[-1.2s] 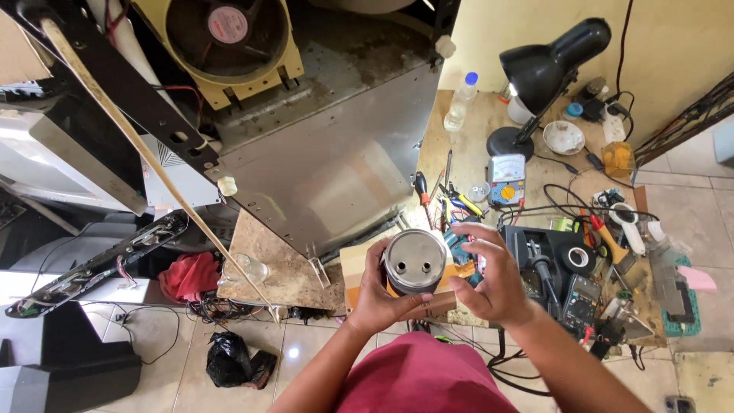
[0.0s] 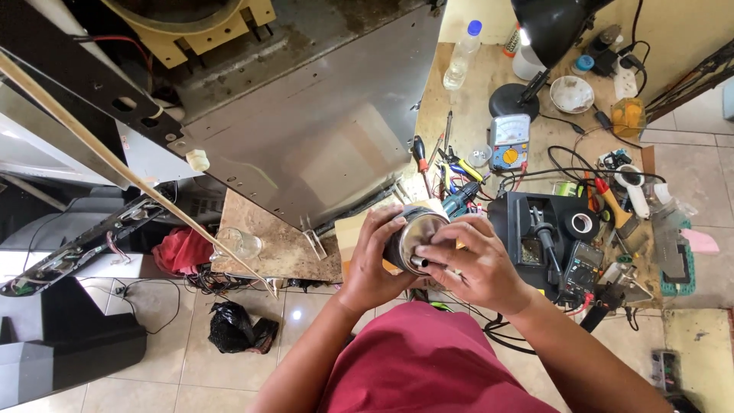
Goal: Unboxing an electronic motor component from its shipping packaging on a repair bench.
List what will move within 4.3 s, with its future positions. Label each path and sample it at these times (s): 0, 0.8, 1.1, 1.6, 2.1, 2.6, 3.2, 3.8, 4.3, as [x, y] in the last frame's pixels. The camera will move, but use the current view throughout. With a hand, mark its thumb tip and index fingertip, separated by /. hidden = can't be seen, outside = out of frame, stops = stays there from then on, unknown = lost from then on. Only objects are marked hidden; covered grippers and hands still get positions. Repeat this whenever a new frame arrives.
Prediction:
grey cylindrical component with steel cap and two pipes: [421, 239] [423, 248] [423, 249] [422, 250] [420, 249] [426, 246] [503, 196] [509, 191] [473, 195]
cardboard box with orange tape: [373, 241] [373, 241] [373, 241] [373, 241] [373, 241] [373, 241] [395, 248] [399, 256] [360, 328]
left hand: [428, 261]/[406, 219] [434, 271]/[403, 234] [433, 272]/[405, 235] [430, 271]/[403, 236] [428, 267]/[402, 233] [437, 281]/[402, 224] [352, 266]/[334, 250] [349, 288]/[348, 300] [302, 370]/[312, 376]
right hand: [426, 268]/[422, 255] [423, 298]/[440, 257] [417, 291]/[434, 259] [420, 285]/[428, 262] [415, 294]/[421, 258] [416, 283]/[422, 229] [517, 195]/[539, 173] [540, 177]/[545, 174] [498, 178]/[505, 177]

